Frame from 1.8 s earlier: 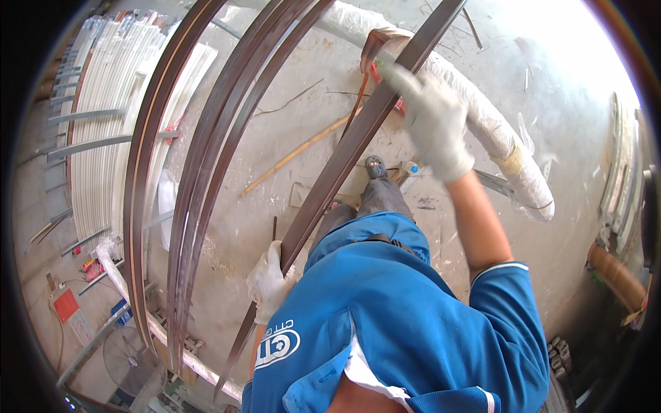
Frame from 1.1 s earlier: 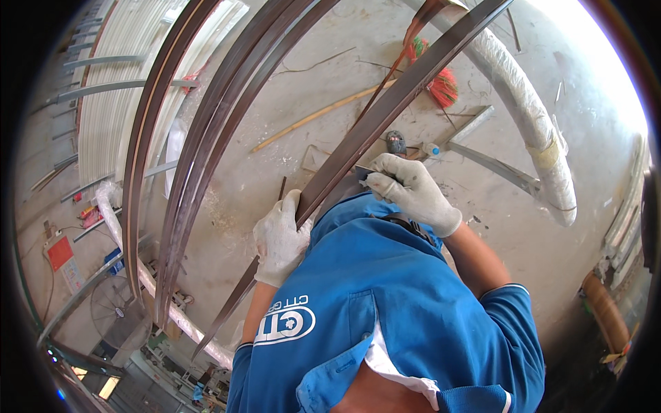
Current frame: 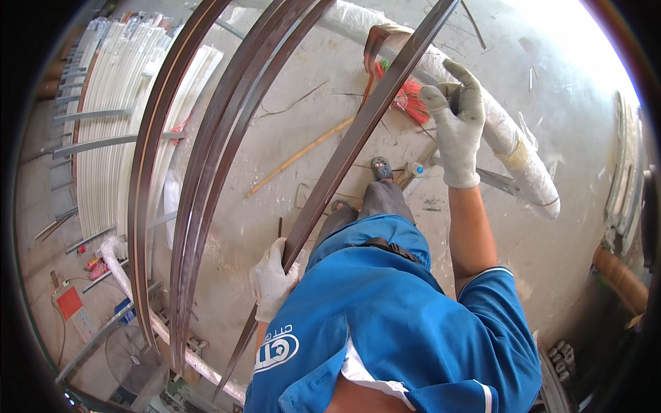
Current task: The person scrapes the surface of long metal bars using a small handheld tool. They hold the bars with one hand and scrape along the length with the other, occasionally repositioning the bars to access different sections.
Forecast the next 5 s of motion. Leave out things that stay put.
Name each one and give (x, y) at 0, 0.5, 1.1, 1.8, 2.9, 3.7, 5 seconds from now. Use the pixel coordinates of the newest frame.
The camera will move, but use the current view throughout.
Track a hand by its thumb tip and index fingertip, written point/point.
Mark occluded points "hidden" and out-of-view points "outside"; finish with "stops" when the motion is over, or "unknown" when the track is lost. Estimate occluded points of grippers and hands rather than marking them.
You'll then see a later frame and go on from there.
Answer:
long dark brown metal bar: (336, 170) (343, 153) (348, 138) (352, 138) (339, 119) (329, 129) (335, 141)
small flat metal scraper blade: (450, 93) (608, 114) (562, 53) (523, 18) outside hidden hidden
left hand: (301, 251)/(283, 242) (300, 253)/(283, 242) (296, 254)/(281, 245) (293, 266)/(283, 245) (286, 262)/(273, 255) (275, 265)/(272, 258) (279, 258)/(275, 257)
right hand: (425, 86)/(445, 64) (614, 98)/(603, 69) (495, 2)/outside (515, 9)/(518, 11) outside (430, 28)/(413, 6) outside

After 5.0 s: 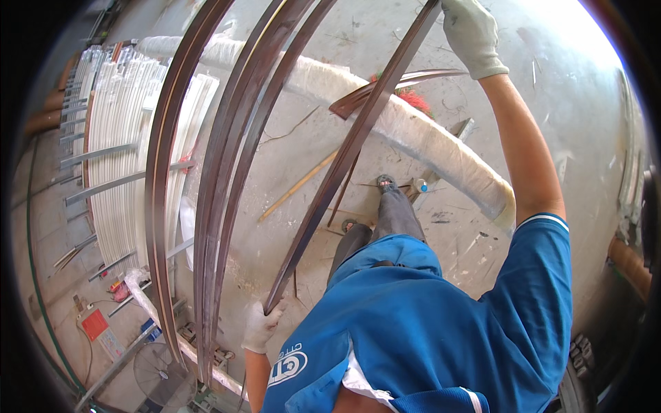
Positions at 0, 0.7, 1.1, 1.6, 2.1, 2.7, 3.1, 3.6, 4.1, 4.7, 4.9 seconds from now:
long dark brown metal bar: (328, 189) (310, 210) (299, 253) (327, 199) (333, 186) (340, 189) (338, 174) (333, 173) (327, 171) (324, 174) (323, 176)
small flat metal scraper blade: hidden hidden hidden (453, 76) (482, 2) outside outside outside outside outside outside
left hand: (285, 303)/(282, 301) (292, 297)/(288, 294) (296, 298)/(293, 293) (291, 300)/(287, 294) (291, 312)/(279, 296) (300, 307)/(282, 297) (298, 307)/(278, 296) (298, 310)/(286, 298) (288, 311)/(281, 302) stops
right hand: (450, 3)/outside (306, 253)/(276, 240) (309, 248)/(281, 234) (459, 88)/(449, 68) (459, 5)/(457, 14) (455, 4)/(453, 12) (450, 5)/(456, 18) (453, 0)/(447, 4) outside/(449, 5) outside/(438, 4) outside/(435, 2)

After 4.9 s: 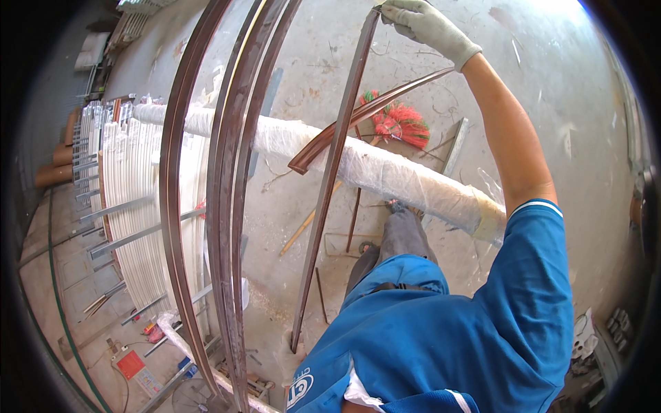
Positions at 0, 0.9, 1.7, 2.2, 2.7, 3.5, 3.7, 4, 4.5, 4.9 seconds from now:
small flat metal scraper blade: (380, 9) hidden hidden hidden (378, 15) (375, 12) (372, 12) (368, 31) (378, 21) (379, 21)
right hand: (383, 12)/(378, 19) (376, 5)/(373, 15) (380, 9)/(377, 23) (380, 10)/(378, 20) (378, 12)/(383, 24) (376, 12)/(379, 25) (374, 12)/(375, 22) (371, 36)/(365, 36) (362, 33)/(367, 32) (377, 12)/(370, 23)

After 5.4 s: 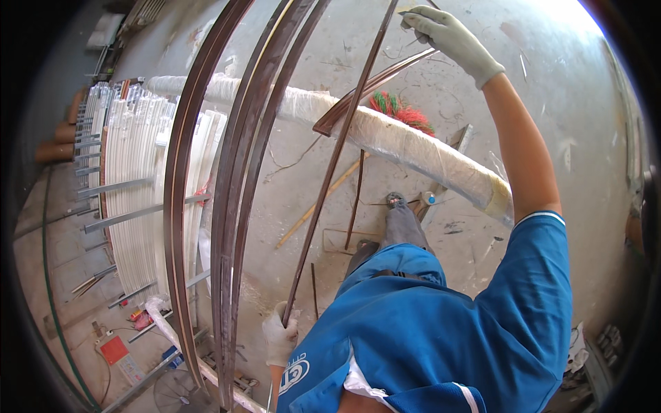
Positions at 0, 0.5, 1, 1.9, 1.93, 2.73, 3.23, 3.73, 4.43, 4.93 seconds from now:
long dark brown metal bar: (321, 201) (322, 205) (319, 203) (312, 240) (311, 240) (305, 267) (301, 283) (300, 307) (297, 316) (292, 318)
small flat metal scraper blade: (407, 17) (393, 18) (382, 40) (359, 106) (358, 108) (317, 224) (303, 273) (307, 264) (305, 269) (287, 309)
left hand: (293, 318)/(291, 310) (293, 322)/(291, 310) (294, 317)/(291, 309) (299, 313)/(292, 307) (300, 312)/(292, 306) (298, 302)/(295, 292) (306, 299)/(297, 286) (288, 362)/(285, 356) (286, 359)/(284, 353) (293, 330)/(289, 326)
right hand: (410, 18)/(404, 24) (395, 16)/(395, 22) (386, 37)/(383, 36) (365, 105)/(363, 94) (365, 109)/(364, 99) (317, 230)/(323, 218) (302, 278)/(312, 271) (309, 270)/(315, 258) (306, 276)/(312, 263) (287, 313)/(296, 308)

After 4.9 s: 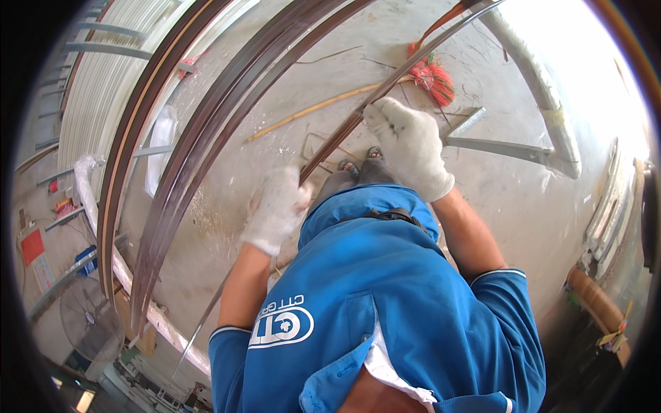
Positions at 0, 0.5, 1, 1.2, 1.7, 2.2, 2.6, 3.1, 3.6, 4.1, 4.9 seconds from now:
long dark brown metal bar: (318, 159) (316, 163) (330, 147) (332, 135) (339, 120) (332, 106) (313, 140) (303, 174) (291, 183) (269, 209) (258, 224)
small flat metal scraper blade: (364, 112) (392, 117) (413, 122) (442, 108) (476, 22) hidden hidden hidden hidden hidden hidden
left hand: (315, 178)/(303, 176) (266, 247)/(258, 243) (261, 252)/(254, 238) (259, 255)/(253, 245) (258, 258)/(250, 246) (251, 251)/(244, 245) (257, 245)/(249, 242) (269, 240)/(260, 241) (273, 235)/(264, 231) (230, 294)/(223, 292) (229, 293)/(224, 293)
right hand: (367, 113)/(373, 116) (467, 57)/(452, 63) (412, 130)/(413, 125) (432, 108)/(433, 106) (478, 20)/(471, 30) (432, 158)/(428, 152) (469, 134)/(468, 125) (473, 15)/(466, 0) (295, 214)/(267, 197) (438, 32)/(429, 15) (386, 101)/(375, 75)

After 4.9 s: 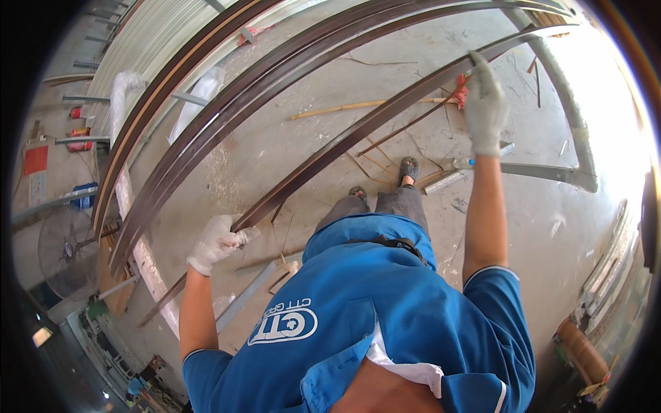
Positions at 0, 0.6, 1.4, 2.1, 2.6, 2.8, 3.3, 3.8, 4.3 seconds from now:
long dark brown metal bar: (315, 163) (353, 131) (369, 121) (372, 113) (362, 117) (357, 118) (334, 143) (317, 169) (325, 168)
small flat metal scraper blade: hidden hidden (530, 50) (540, 43) (517, 43) (506, 45) (467, 63) hidden hidden
left hand: (256, 231)/(246, 234) (295, 193)/(281, 195) (237, 236)/(225, 234) (225, 245)/(223, 235) (229, 239)/(226, 232) (230, 234)/(227, 231) (243, 229)/(229, 230) (228, 249)/(221, 242) (266, 236)/(247, 231)
right hand: (475, 73)/(471, 52) (362, 155)/(351, 132) (533, 52)/(526, 52) (543, 44)/(538, 45) (522, 47)/(518, 45) (512, 48)/(508, 46) (471, 67)/(470, 66) (405, 128)/(405, 110) (487, 50)/(484, 39)

